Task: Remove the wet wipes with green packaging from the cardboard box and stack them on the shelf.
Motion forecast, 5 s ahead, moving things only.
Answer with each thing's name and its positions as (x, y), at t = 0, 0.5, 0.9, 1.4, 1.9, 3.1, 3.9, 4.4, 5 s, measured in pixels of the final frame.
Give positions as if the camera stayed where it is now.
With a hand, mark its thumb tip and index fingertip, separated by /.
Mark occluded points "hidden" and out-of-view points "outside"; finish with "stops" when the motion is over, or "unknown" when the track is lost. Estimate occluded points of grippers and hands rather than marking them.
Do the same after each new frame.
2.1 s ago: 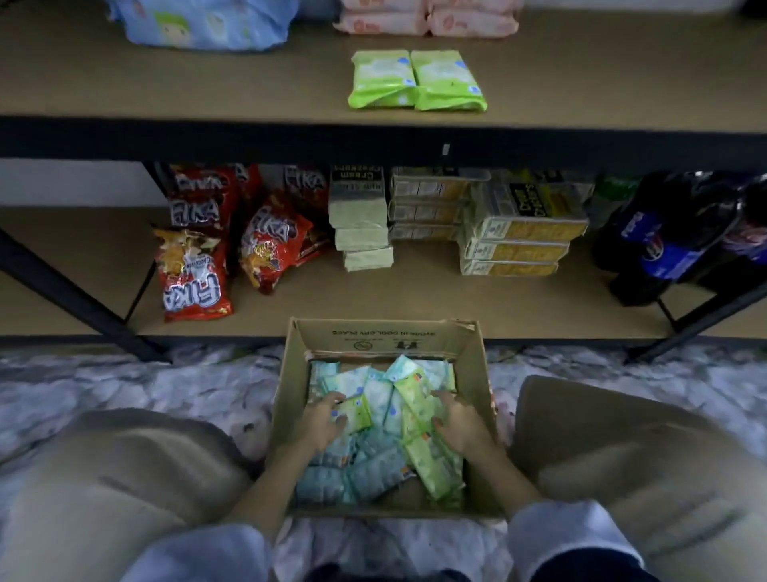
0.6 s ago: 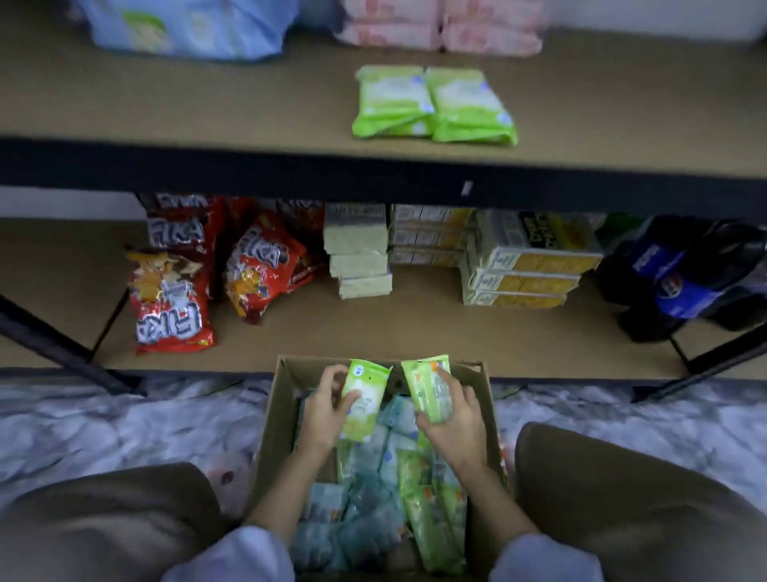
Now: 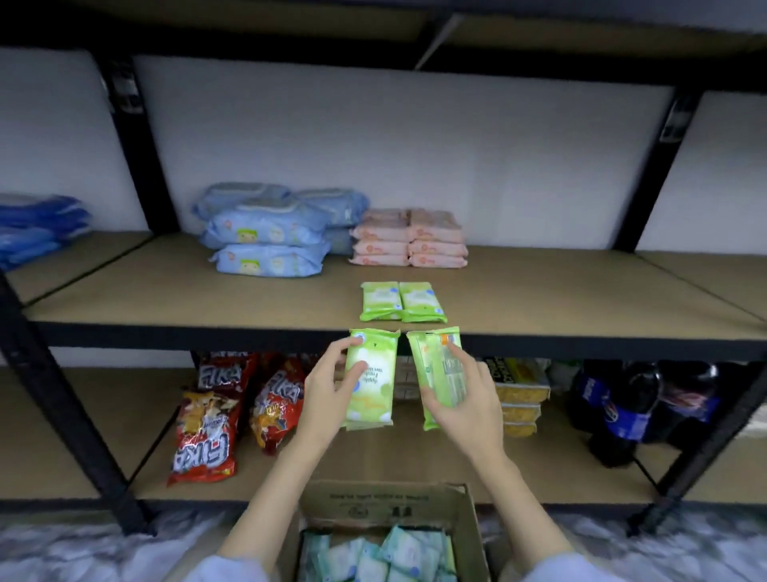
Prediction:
green wet wipes pack: (372, 378) (367, 296) (373, 294) (372, 295) (367, 268) (384, 293) stops
green wet wipes pack: (439, 374) (432, 290) (419, 291) stops
left hand: (365, 362)/(367, 343) (358, 276)/(358, 264) (381, 294)/(373, 277) (381, 294)/(373, 280) (353, 273)/(352, 224) (401, 289)/(376, 269) (396, 288)/(378, 262) (397, 292)/(378, 269) (393, 287)/(372, 268)
right hand: (423, 387)/(446, 340) (424, 295)/(440, 274) (406, 302)/(430, 285) (438, 286)/(425, 279) (426, 291)/(422, 282) (423, 292)/(419, 278) (425, 290)/(435, 267) (424, 292)/(427, 275) (428, 293)/(446, 275)

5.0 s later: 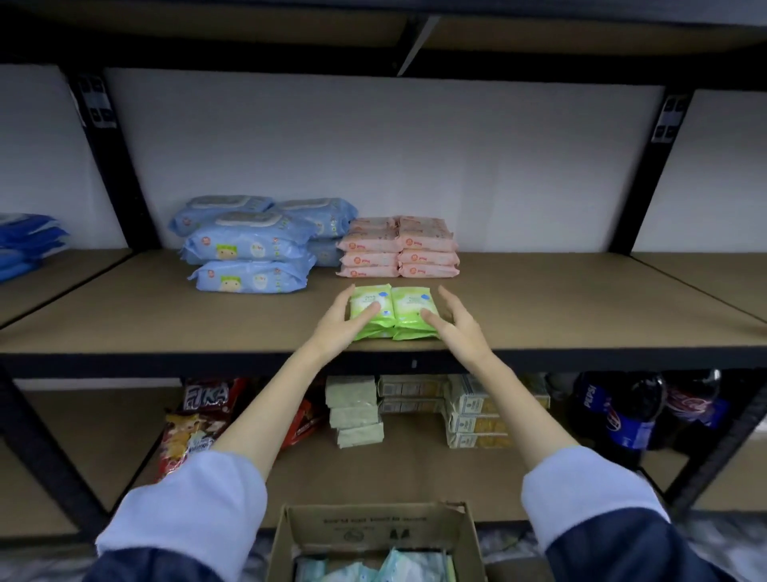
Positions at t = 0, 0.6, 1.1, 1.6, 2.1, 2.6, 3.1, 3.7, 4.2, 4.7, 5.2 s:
green wet wipes pack: hidden hidden outside outside outside (388, 546) (359, 461) (346, 295) (370, 297) (376, 295) (358, 279)
green wet wipes pack: hidden outside outside outside (430, 553) (427, 533) (430, 468) (442, 292) (418, 293) stops
left hand: (380, 303)/(357, 283) (363, 575)/(356, 539) outside outside outside (390, 572)/(384, 530) (361, 462)/(359, 413) (343, 298)/(339, 275) (352, 285)/(357, 281) (391, 301)/(369, 267) (358, 278)/(353, 254)
right hand: (417, 309)/(436, 287) (416, 554)/(419, 511) outside outside (424, 581)/(440, 528) (419, 556)/(435, 503) (417, 475)/(439, 409) (430, 304)/(443, 269) (409, 293)/(422, 279) (423, 292)/(423, 281) (427, 291)/(424, 286)

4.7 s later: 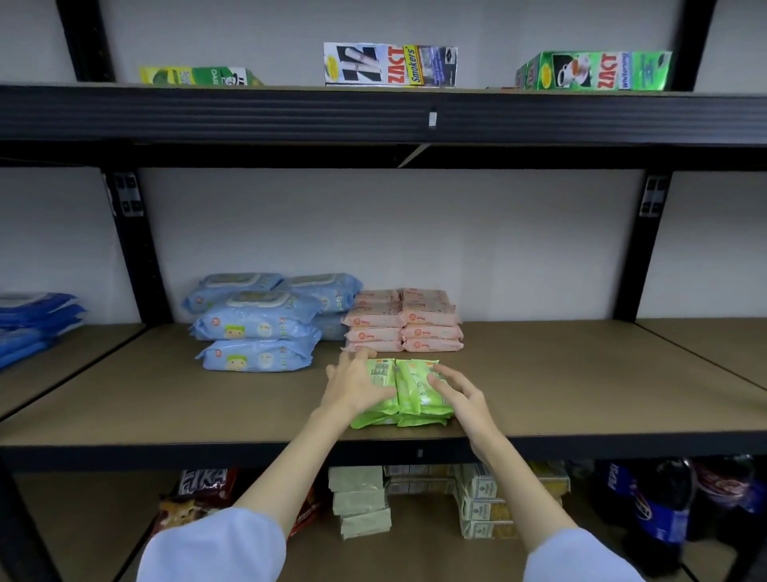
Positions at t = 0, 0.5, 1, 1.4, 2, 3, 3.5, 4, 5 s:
green wet wipes pack: (379, 384) (361, 368) (369, 379) (373, 380) stops
left hand: (395, 386)/(373, 349) (361, 362)/(357, 338) (368, 381)/(361, 351) (372, 379)/(364, 356) (383, 369)/(368, 349) (377, 375)/(372, 351) (396, 377)/(381, 349) (392, 378)/(378, 349) (358, 532)/(355, 483)
right hand: (426, 378)/(427, 364) (430, 377)/(427, 369) (415, 373)/(427, 343) (422, 359)/(422, 347) (423, 354)/(422, 342) (417, 375)/(422, 352) (420, 380)/(430, 355) (416, 377)/(430, 353) (433, 522)/(438, 493)

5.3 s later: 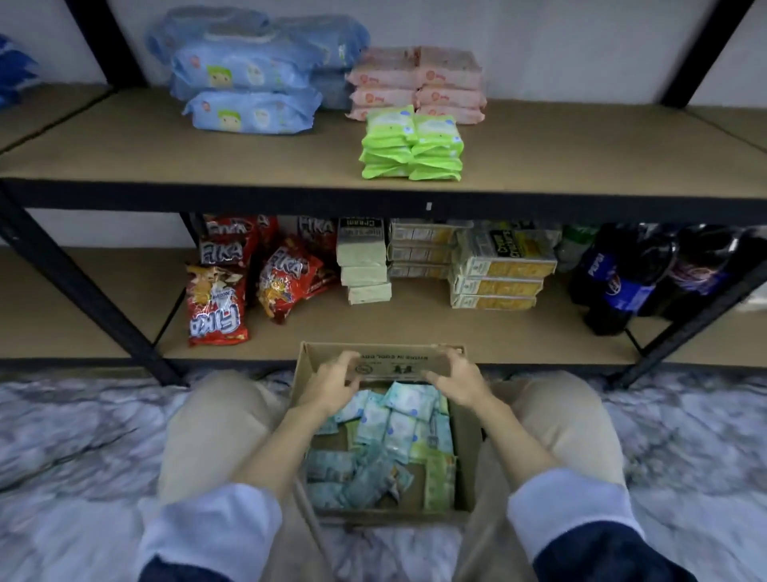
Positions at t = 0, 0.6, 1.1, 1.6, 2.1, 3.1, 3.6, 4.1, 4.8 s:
green wet wipes pack: (352, 433) (352, 433) (357, 432) (361, 430) (365, 429) (368, 350) (367, 219) (377, 89) (390, 99)
green wet wipes pack: (440, 480) (440, 480) (434, 468) (427, 395) (427, 411) (427, 340) (458, 225) (467, 82) (450, 108)
light blue wet wipes pack: (373, 421) (373, 421) (373, 421) (368, 413) (325, 416) (325, 416) (325, 416) hidden hidden
left hand: (362, 375)/(361, 350) (350, 437)/(347, 420) (359, 435)/(356, 419) (373, 437)/(366, 408) (370, 432)/(364, 417) (365, 340)/(367, 324) (368, 217)/(354, 177) (386, 78)/(369, 43) (409, 124)/(392, 72)
right hand: (420, 370)/(433, 353) (429, 460)/(444, 438) (418, 473)/(447, 444) (414, 406)/(436, 377) (415, 420)/(438, 392) (412, 353)/(440, 318) (433, 235)/(474, 189) (443, 94)/(480, 68) (471, 109)/(474, 105)

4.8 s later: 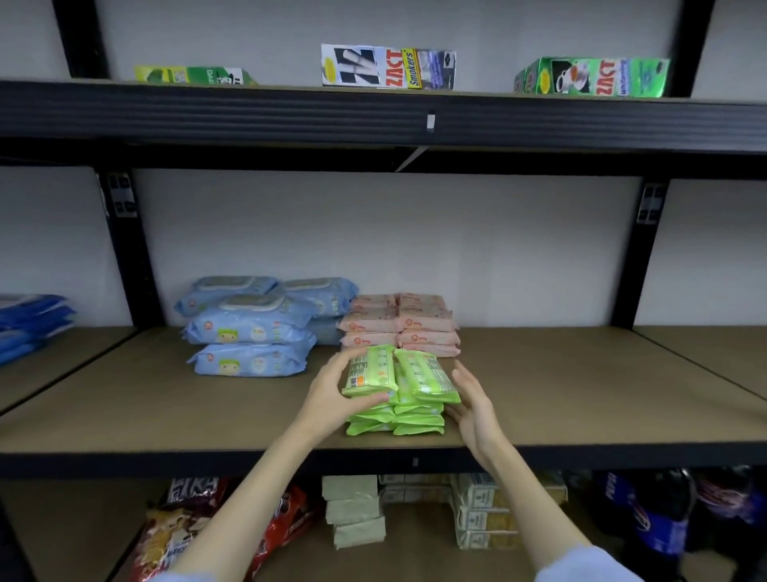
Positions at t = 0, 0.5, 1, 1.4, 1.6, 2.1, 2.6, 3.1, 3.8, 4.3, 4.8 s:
green wet wipes pack: (372, 372) (365, 348) (381, 375) (374, 378) (374, 379) (373, 378) (379, 374) (379, 372) (375, 373) stops
left hand: (389, 395)/(373, 350) (373, 346)/(366, 313) (389, 349)/(387, 344) (379, 375)/(367, 355) (377, 373)/(367, 353) (380, 370)/(370, 351) (383, 365)/(377, 343) (393, 368)/(378, 344) (388, 363)/(367, 345) (378, 534)/(366, 482) outside
right hand: (445, 372)/(447, 361) (436, 380)/(435, 366) (439, 382)/(435, 365) (428, 350)/(445, 337) (408, 373)/(424, 339) (438, 352)/(425, 331) (423, 370)/(407, 356) (407, 373)/(418, 351) (407, 367)/(428, 352) (418, 536)/(424, 484) outside

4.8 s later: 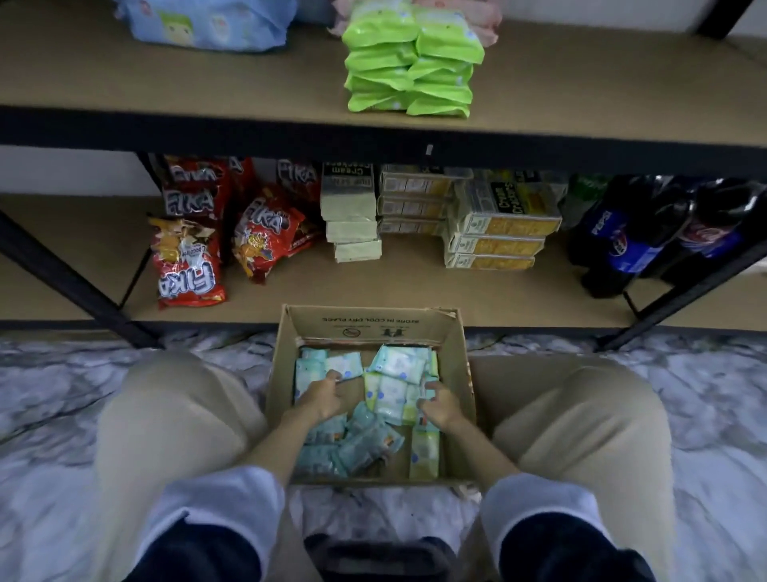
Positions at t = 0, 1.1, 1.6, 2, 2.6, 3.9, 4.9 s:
green wet wipes pack: (372, 389) (372, 389) (372, 389) (372, 389) (372, 389) (361, 359) outside
green wet wipes pack: (424, 452) (424, 452) (424, 452) (418, 446) (419, 418) (415, 357) outside
light blue wet wipes pack: (343, 366) (370, 352) (348, 367) (348, 367) (348, 367) hidden hidden
light blue wet wipes pack: (391, 398) (391, 398) (391, 398) (392, 394) (326, 375) (315, 366) hidden
light blue wet wipes pack: (428, 398) (422, 383) (340, 390) (340, 390) hidden hidden hidden
left hand: (338, 396)/(338, 377) (355, 363)/(353, 348) (328, 367)/(320, 353) (394, 404)/(386, 376) (328, 389)/(315, 360) (359, 376)/(362, 342) (370, 11)/outside
right hand: (420, 404)/(426, 388) (413, 408)/(431, 382) (360, 399)/(386, 384) (410, 444)/(431, 421) (420, 418)/(428, 395) (415, 352)/(422, 326) (502, 38)/outside

